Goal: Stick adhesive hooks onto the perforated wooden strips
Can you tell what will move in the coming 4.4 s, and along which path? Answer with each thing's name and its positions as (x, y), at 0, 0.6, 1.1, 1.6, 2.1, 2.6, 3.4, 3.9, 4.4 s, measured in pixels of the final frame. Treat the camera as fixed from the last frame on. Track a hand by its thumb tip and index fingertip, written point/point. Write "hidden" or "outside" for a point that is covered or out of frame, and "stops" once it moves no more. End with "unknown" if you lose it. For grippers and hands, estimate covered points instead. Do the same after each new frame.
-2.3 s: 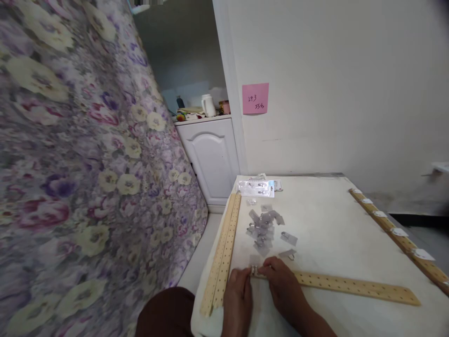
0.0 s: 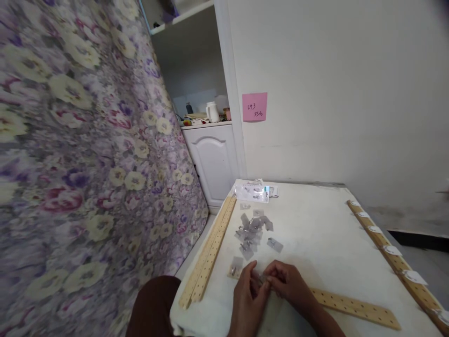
clear adhesive hook: (261, 278) (265, 284) (265, 286) (257, 277) (252, 269) stops
left hand: (266, 281)/(256, 263) (257, 281)/(261, 278) (265, 290)/(261, 283) (247, 302)/(250, 295) (246, 305)/(254, 285) stops
right hand: (269, 279)/(268, 280) (272, 272)/(268, 277) (271, 278)/(267, 273) (259, 266)/(253, 265) (258, 262)/(251, 262) stops

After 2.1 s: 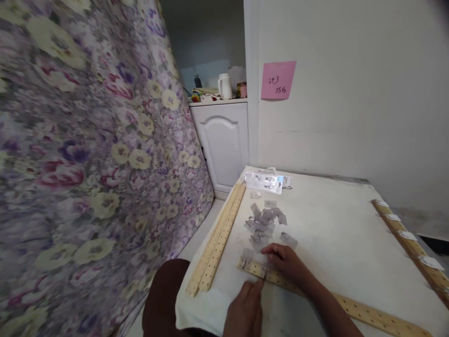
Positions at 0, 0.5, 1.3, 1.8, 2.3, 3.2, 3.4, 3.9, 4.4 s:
right hand: (271, 257)/(263, 255) (270, 255)/(261, 254) (270, 255)/(261, 254) (271, 256)/(261, 254) (271, 256)/(262, 254) (268, 268)/(263, 256) stops

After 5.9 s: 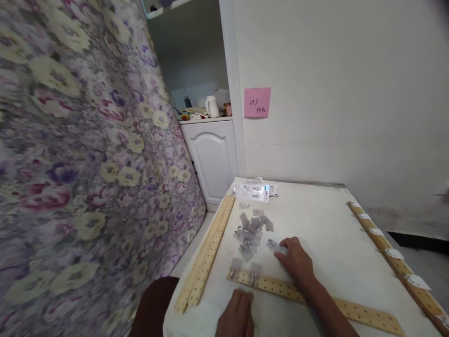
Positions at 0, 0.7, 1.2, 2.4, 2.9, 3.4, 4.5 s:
clear adhesive hook: (275, 246) (282, 265) (278, 282) stops
left hand: (246, 311)/(255, 299) (254, 321)/(264, 309) (268, 325)/(274, 295) (267, 329)/(274, 292) (267, 331)/(274, 292) (268, 328)/(274, 293) (265, 322)/(273, 293)
right hand: (280, 252)/(282, 248) (284, 255)/(282, 261) (276, 269)/(270, 273) stops

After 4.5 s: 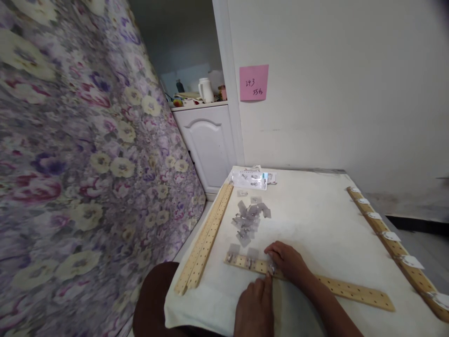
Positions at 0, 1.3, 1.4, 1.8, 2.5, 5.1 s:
perforated wooden strip: (322, 283) (322, 283) (322, 283) (322, 283) (299, 279) (274, 270)
clear adhesive hook: (271, 264) (270, 264) (271, 264) (271, 262) (263, 256) (263, 256)
left hand: (260, 301)/(269, 275) (258, 300)/(268, 276) (258, 301)/(268, 276) (258, 305)/(268, 275) (262, 304)/(269, 287) unknown
right hand: (271, 252)/(266, 255) (273, 263)/(266, 254) (272, 263)/(267, 254) (272, 261)/(268, 251) (302, 286)/(298, 278) (270, 223)/(268, 226)

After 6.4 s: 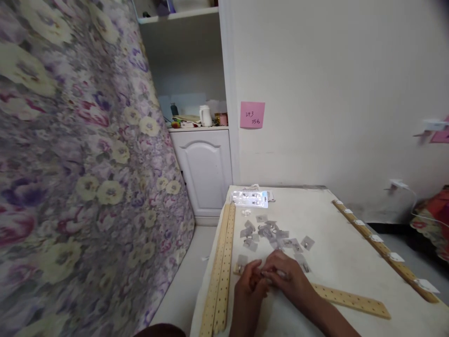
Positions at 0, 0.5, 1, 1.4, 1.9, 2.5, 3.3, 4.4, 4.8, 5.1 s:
left hand: (267, 279)/(264, 265) (260, 279)/(255, 274) (252, 291)/(256, 290) (255, 287)/(257, 284) (255, 281)/(259, 286) stops
right hand: (269, 270)/(265, 276) (270, 267)/(266, 262) (262, 259)/(258, 258) (262, 264)/(257, 261) (263, 263)/(258, 260) (262, 265)/(259, 260) (262, 265)/(259, 260) (262, 270)/(259, 260) stops

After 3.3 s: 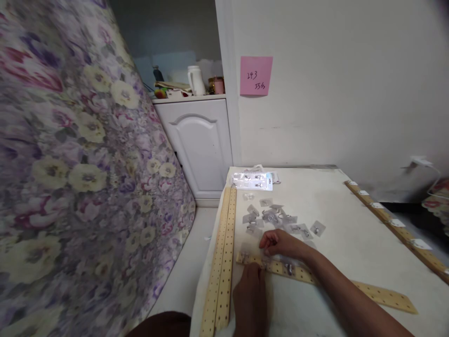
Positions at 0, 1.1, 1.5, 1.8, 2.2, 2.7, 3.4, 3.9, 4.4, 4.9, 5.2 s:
clear adhesive hook: (312, 251) (312, 251) (312, 251) (312, 251) (312, 251) (312, 251) (312, 251) (311, 247) (318, 248) (315, 271) (322, 281)
right hand: (267, 255)/(263, 250) (267, 261)/(263, 250) (267, 262)/(262, 250) (267, 262)/(262, 250) (268, 264)/(262, 250) (267, 262)/(262, 249) (324, 239)/(322, 242) (320, 253)/(325, 258) (333, 267)/(334, 269) (332, 280)/(334, 283) (333, 284)/(335, 288)

